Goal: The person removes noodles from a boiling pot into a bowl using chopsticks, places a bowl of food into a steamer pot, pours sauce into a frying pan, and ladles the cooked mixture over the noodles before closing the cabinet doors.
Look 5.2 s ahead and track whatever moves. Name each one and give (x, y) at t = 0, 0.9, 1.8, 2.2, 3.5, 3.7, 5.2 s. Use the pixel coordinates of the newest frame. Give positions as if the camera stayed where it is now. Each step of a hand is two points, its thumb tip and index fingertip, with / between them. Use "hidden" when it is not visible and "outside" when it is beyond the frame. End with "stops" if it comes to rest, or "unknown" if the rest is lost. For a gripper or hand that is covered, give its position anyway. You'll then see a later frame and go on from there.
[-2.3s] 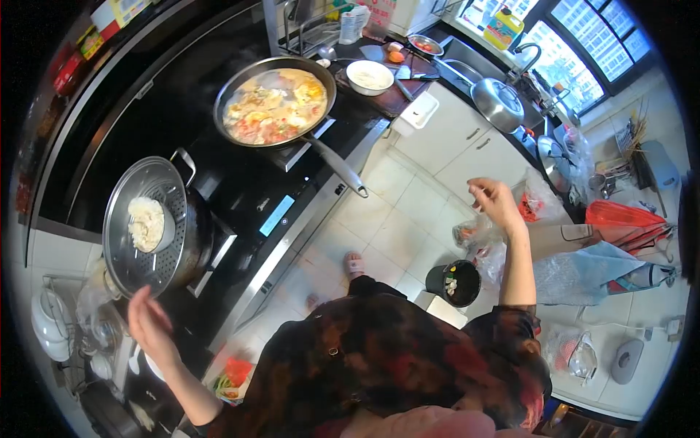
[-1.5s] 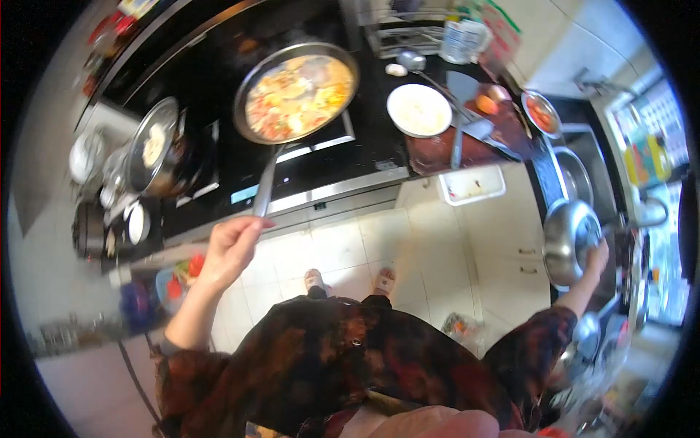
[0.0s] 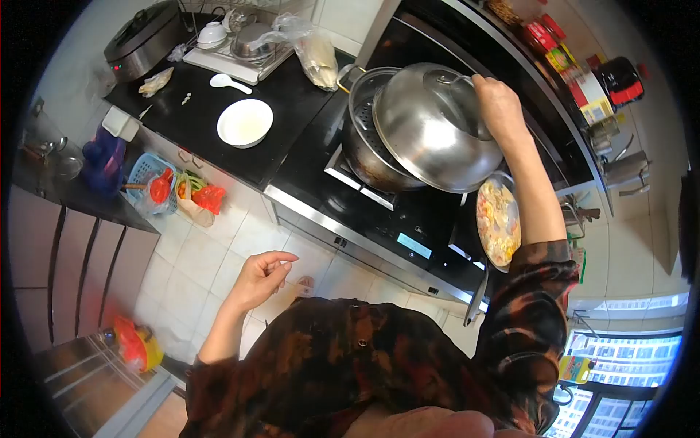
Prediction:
dark soy sauce bottle with red cap: (604, 91) (604, 91) (604, 91) (604, 91) (615, 155) (616, 168) (541, 291)
left hand: (289, 266)/(297, 262) (356, 271)/(357, 272) (455, 316)/(450, 313) (499, 316)/(492, 310) unknown
right hand: (485, 92)/(482, 87) (558, 221)/(561, 214) (441, 291)/(427, 290) (439, 314)/(429, 315) unknown

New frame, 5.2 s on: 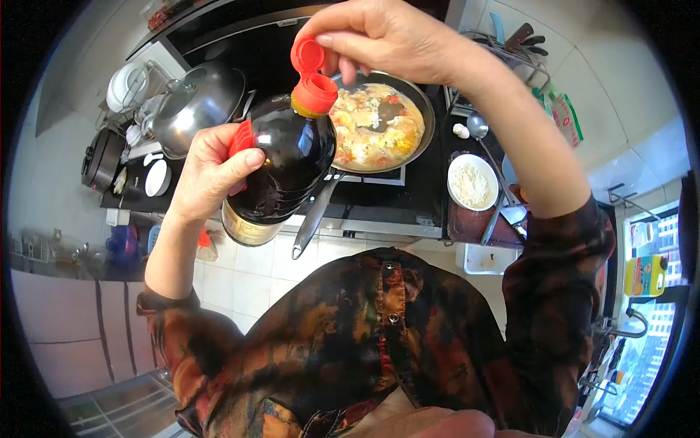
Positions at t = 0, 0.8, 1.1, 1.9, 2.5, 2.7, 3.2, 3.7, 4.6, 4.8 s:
dark soy sauce bottle with red cap: (278, 166) (294, 132) (295, 128) (288, 132) (297, 146) (301, 139) (297, 114) (218, 159) outside outside
left hand: (260, 153)/(265, 150) (317, 111)/(301, 120) (324, 103)/(305, 111) (320, 105)/(298, 113) (333, 123)/(306, 126) (332, 113)/(306, 119) (279, 78)/(274, 96) (214, 144)/(224, 146) unknown
right hand: (328, 47)/(302, 57) (565, 224)/(566, 207) (585, 263)/(587, 251) (563, 256)/(563, 240) (557, 248)/(556, 233) (556, 254)/(556, 238) (492, 105)/(485, 76) (228, 129)/(215, 37) (511, 255)/(510, 244) (514, 279)/(513, 270)

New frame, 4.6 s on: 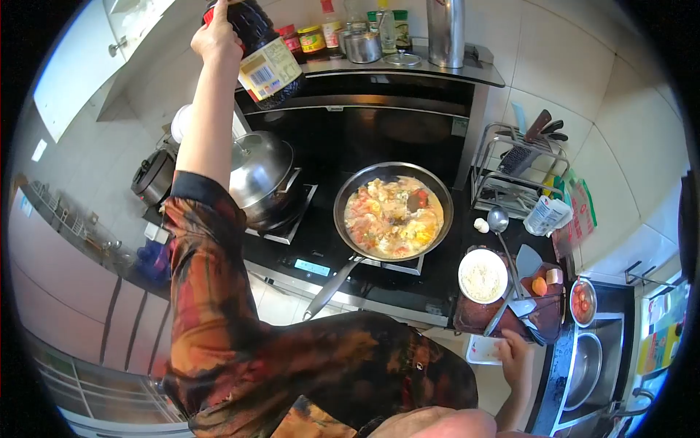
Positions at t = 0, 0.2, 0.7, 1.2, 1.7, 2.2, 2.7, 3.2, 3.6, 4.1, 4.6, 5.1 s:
dark soy sauce bottle with red cap: (257, 53) (276, 45) (306, 27) (305, 21) (352, 42) hidden hidden hidden hidden hidden hidden hidden
long steel ladle: (507, 251) (507, 251) (507, 251) (507, 251) (507, 251) (515, 248) (489, 225) (393, 191) (360, 209) (372, 220) (379, 231) (376, 213)
left hand: (225, 1)/(223, 20) outside/(247, 6) outside outside (334, 65)/(323, 57) (342, 230)/(344, 215) (307, 287)/(308, 280) (318, 302)/(319, 285) (321, 298)/(322, 282) (323, 297)/(327, 287) stops
right hand: (503, 345)/(504, 335) (505, 368)/(506, 360) (482, 380)/(486, 373) (488, 367)/(490, 361) (520, 310)/(523, 308) (514, 285)/(522, 278) (525, 286)/(521, 285) (439, 216)/(437, 199) (422, 227)/(418, 211) (466, 249)/(453, 228) (484, 259)/(460, 241) (448, 238)/(431, 220)

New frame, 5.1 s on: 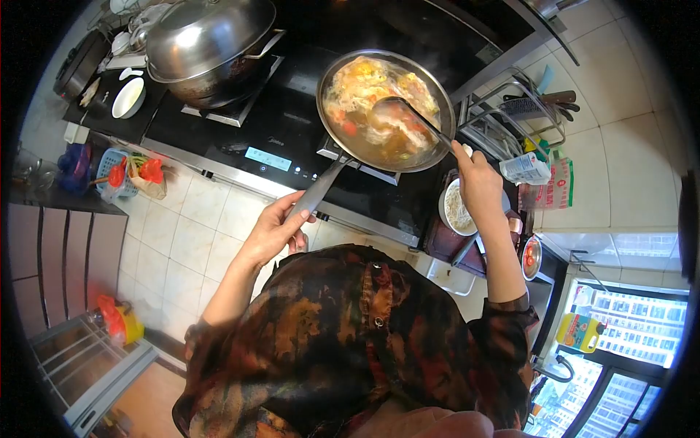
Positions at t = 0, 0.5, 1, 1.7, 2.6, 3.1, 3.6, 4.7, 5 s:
long steel ladle: (421, 120) (404, 123) (432, 104) (439, 136) (436, 143) (467, 156) (515, 225) (461, 140) (447, 132)
left hand: (307, 211)/(308, 197) (307, 212)/(307, 197) (307, 212)/(307, 195) (307, 211)/(308, 195) (307, 212)/(308, 196) (299, 206)/(299, 187) (310, 197)/(310, 183) stops
right hand: (469, 169)/(456, 143) (438, 169)/(434, 159) (441, 130)/(442, 119) (462, 139)/(460, 135) (483, 153)/(473, 149) (525, 182)/(515, 174) (556, 256)/(549, 248) (467, 191)/(465, 168) (457, 172)/(451, 158)

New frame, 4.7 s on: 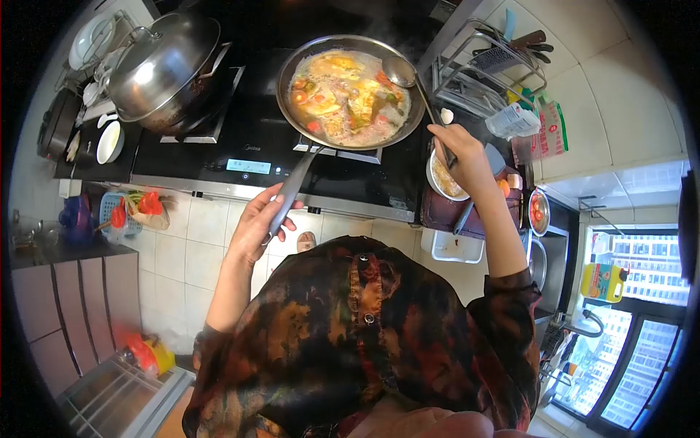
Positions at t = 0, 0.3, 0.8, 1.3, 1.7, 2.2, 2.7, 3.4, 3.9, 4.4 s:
long steel ladle: (424, 101) (410, 97) (422, 117) (447, 126) (493, 164) (506, 192) (486, 130) (404, 128) (407, 131) (462, 137)
right hand: (444, 153)/(434, 129) (430, 135)/(420, 122) (481, 128)/(471, 123) (506, 147)/(497, 139) (549, 198)/(541, 187) (531, 222)/(527, 213) (507, 202)/(507, 187) (442, 124)/(433, 123) (469, 143)/(458, 136) (525, 163)/(515, 152)

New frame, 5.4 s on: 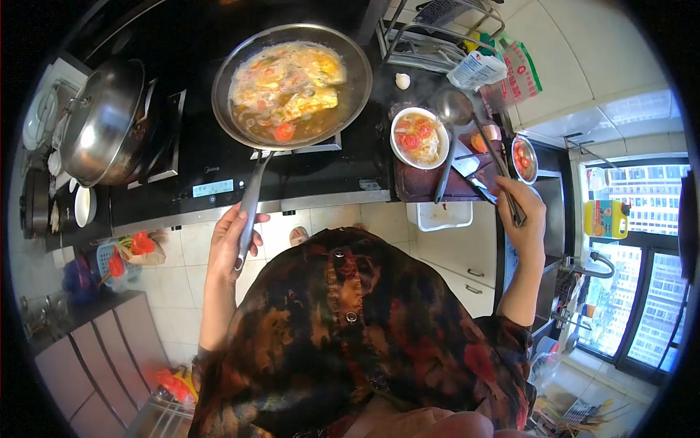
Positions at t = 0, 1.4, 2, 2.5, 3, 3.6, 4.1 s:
long steel ladle: (481, 134) (287, 97) (289, 55) (287, 89) (283, 82) (278, 76) (271, 101)
right hand: (507, 194)/(501, 178) (350, 138)/(329, 133) (339, 88)/(310, 77) (319, 75)/(312, 74) (333, 78)/(323, 73) (314, 94)/(305, 85) (313, 88)/(305, 85)

